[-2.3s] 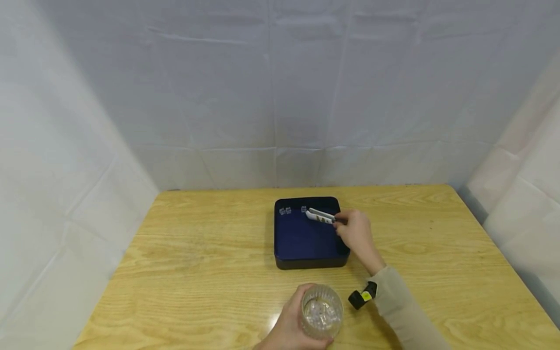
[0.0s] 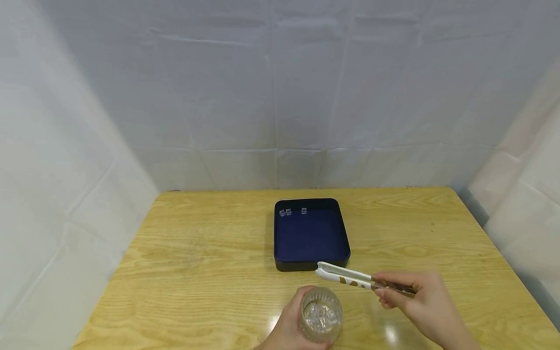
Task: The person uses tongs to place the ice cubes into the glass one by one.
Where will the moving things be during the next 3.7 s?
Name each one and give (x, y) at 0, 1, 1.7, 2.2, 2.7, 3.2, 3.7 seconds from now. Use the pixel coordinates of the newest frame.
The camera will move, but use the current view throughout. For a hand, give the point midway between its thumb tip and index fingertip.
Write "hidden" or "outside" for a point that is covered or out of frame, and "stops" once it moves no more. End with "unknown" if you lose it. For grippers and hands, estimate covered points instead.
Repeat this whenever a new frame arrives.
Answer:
white-tipped metal tongs: (366, 281) (366, 310) (369, 307) (369, 301) (364, 276) (355, 243) (336, 221)
clear ice cube: (320, 268) (320, 302) hidden hidden hidden hidden hidden
right hand: (364, 280) (364, 306) (365, 304) (365, 299) (360, 276) (351, 245) (333, 224)

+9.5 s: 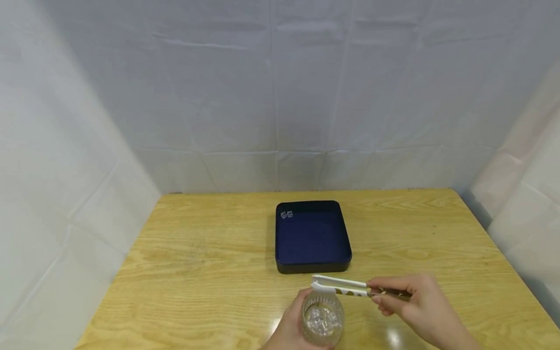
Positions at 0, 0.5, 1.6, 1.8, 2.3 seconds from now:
white-tipped metal tongs: (362, 289) (367, 305) (372, 306) (371, 303) (367, 278)
clear ice cube: (317, 281) (319, 299) hidden hidden hidden
right hand: (359, 287) (364, 301) (368, 303) (368, 300) (363, 278)

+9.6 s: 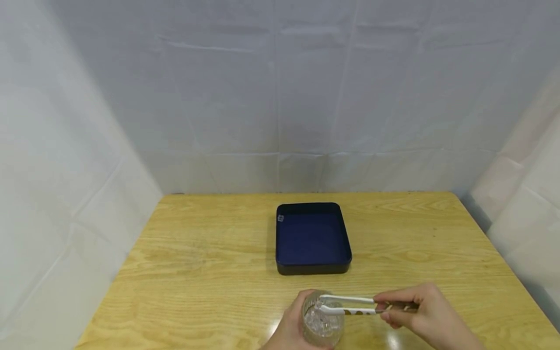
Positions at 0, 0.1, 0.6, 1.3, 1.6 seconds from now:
white-tipped metal tongs: (370, 305) (370, 305) (370, 306) (361, 268) hidden
right hand: (367, 301) (367, 301) (366, 300) (357, 268) unknown

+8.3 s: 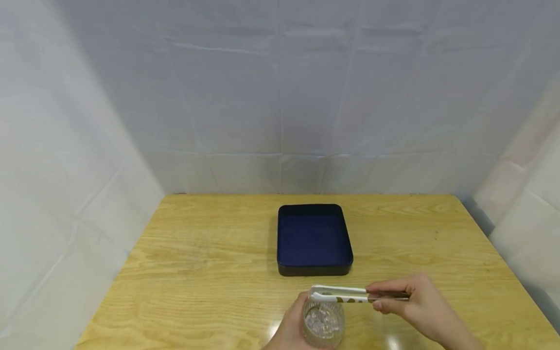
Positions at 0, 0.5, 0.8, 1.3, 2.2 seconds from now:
white-tipped metal tongs: (362, 295) (365, 307) (365, 309) (366, 312) (380, 265)
clear ice cube: (316, 291) (318, 304) hidden hidden hidden
right hand: (359, 291) (361, 302) (361, 304) (362, 306) (374, 265)

